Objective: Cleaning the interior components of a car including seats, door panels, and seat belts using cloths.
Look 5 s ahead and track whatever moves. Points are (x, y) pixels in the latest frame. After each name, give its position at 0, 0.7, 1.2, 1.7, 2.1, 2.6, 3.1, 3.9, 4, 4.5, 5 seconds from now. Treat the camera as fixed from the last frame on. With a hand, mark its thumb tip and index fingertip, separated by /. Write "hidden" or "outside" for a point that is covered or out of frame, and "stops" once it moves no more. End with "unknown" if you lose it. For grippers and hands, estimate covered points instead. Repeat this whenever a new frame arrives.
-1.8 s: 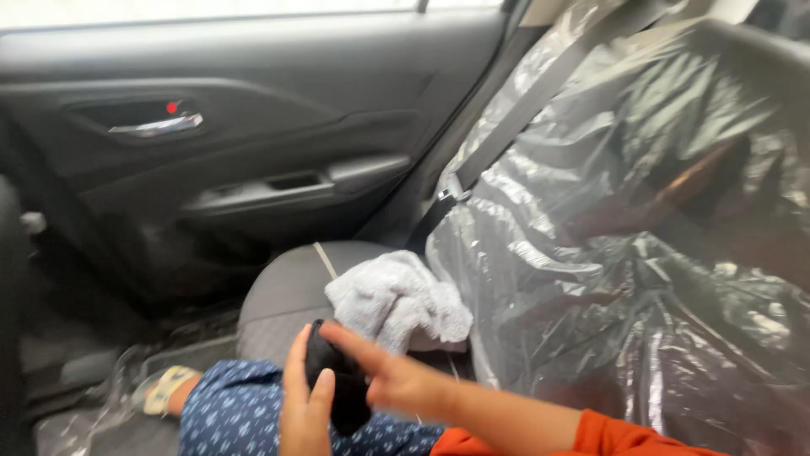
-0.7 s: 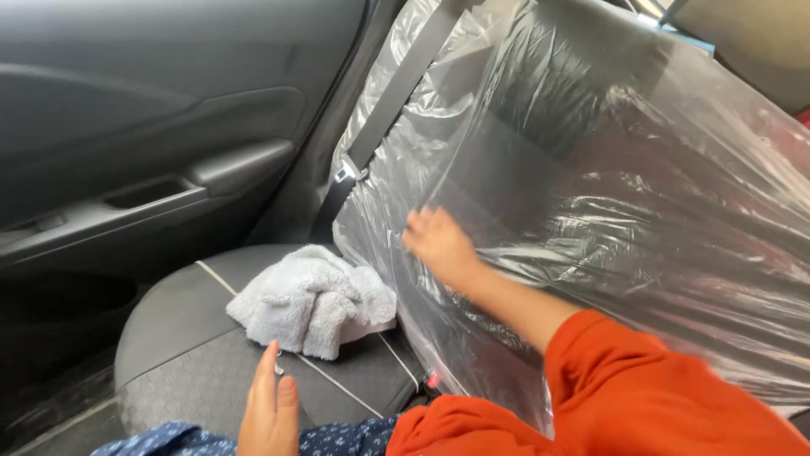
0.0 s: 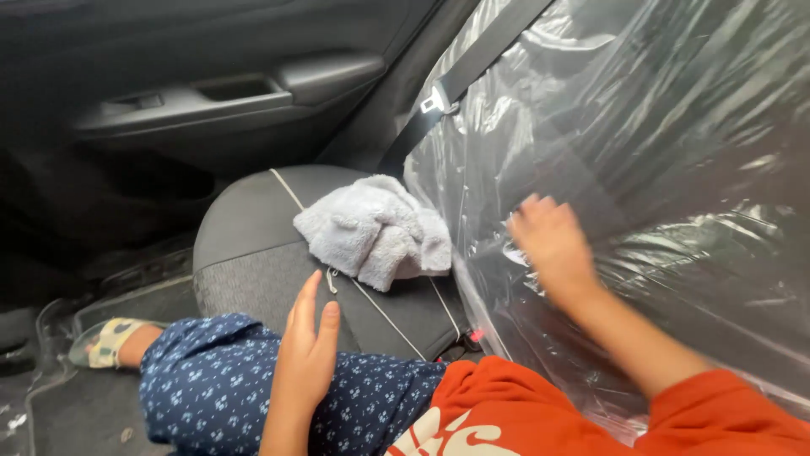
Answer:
light gray fluffy towel: (373, 232) (377, 236) (277, 157) (204, 201) (242, 211) (239, 354) (243, 350) (235, 345) stops
black cloth: (632, 129) (526, 198) (522, 198) (513, 202) (526, 216) (446, 250) (420, 192) hidden hidden hidden hidden
left hand: (331, 303)/(316, 273) (401, 246)/(406, 218) (274, 204)/(227, 165) (188, 216)/(148, 199) (248, 203)/(218, 190) (254, 385)/(218, 341) (229, 377)/(212, 349) (225, 369)/(209, 346) stops
right hand: (523, 241)/(513, 224) (540, 163)/(499, 166) (527, 167)/(491, 168) (520, 181)/(492, 181) (528, 184)/(503, 189) (434, 233)/(432, 219) (413, 205)/(414, 200) (475, 316)/(470, 305) (484, 318)/(472, 306) (428, 224)/(427, 221) (477, 306)/(475, 305)

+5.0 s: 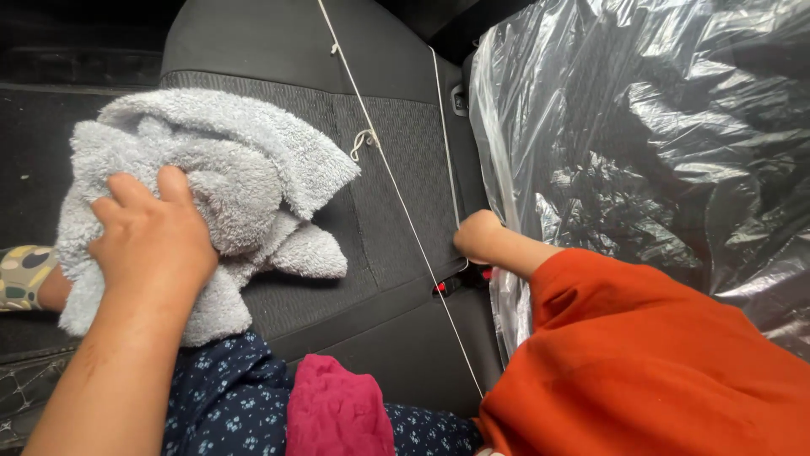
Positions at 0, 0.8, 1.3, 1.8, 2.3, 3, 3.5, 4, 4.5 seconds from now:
light gray fluffy towel: (202, 200) (204, 196) (210, 197) (220, 202) (231, 199) (217, 208) (232, 210) stops
black cloth: hidden hidden (462, 217) (401, 145) (380, 66) (454, 77) outside outside hidden
left hand: (187, 225)/(164, 188) (195, 222)/(171, 187) (194, 222)/(166, 181) (195, 222)/(172, 186) (208, 227)/(187, 185) (200, 228)/(174, 190) (205, 227)/(186, 186) (204, 225)/(178, 178) (211, 228)/(187, 184)
right hand: (480, 244)/(478, 243) (481, 224)/(481, 219) (460, 193)/(450, 193) (397, 129)/(414, 116) (365, 40)/(369, 33) (433, 45)/(451, 43) outside outside outside

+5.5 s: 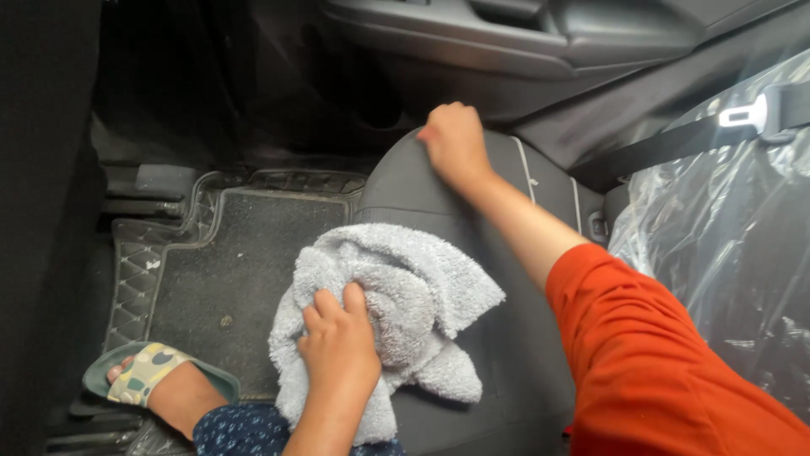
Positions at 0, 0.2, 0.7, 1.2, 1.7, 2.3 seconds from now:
light gray fluffy towel: (382, 319) (386, 316) (324, 363) outside outside outside
black cloth: hidden (446, 126) (450, 251) (376, 416) (398, 421) outside
left hand: (355, 342)/(349, 297) (360, 337)/(354, 294) (284, 402)/(250, 349) outside outside outside
right hand: (420, 131)/(433, 135) (448, 115)/(458, 117) (446, 222)/(445, 221) (419, 392)/(381, 381) (424, 420)/(405, 394) outside/(452, 433)

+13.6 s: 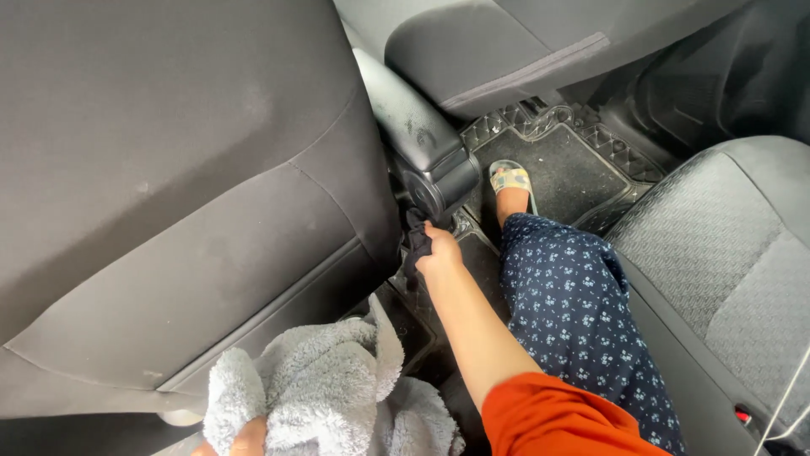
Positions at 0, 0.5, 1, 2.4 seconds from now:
light gray fluffy towel: hidden hidden (317, 416) outside
black cloth: (416, 243) (415, 264) (432, 249) outside
right hand: (427, 224)/(426, 221) (420, 242)/(418, 239) (444, 223)/(439, 224) outside

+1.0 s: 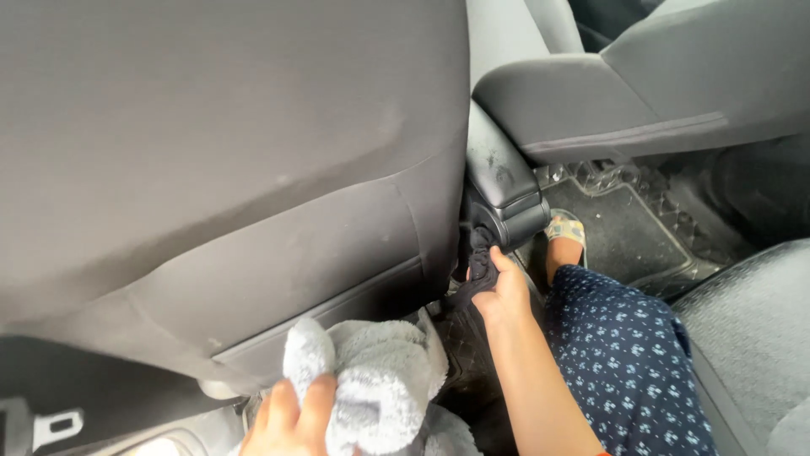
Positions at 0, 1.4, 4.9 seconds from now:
light gray fluffy towel: (370, 383) outside outside
black cloth: (477, 269) outside hidden
left hand: (343, 432)/(323, 381) outside outside
right hand: (493, 247)/(488, 247) outside/(108, 440) (198, 359)/(201, 358)

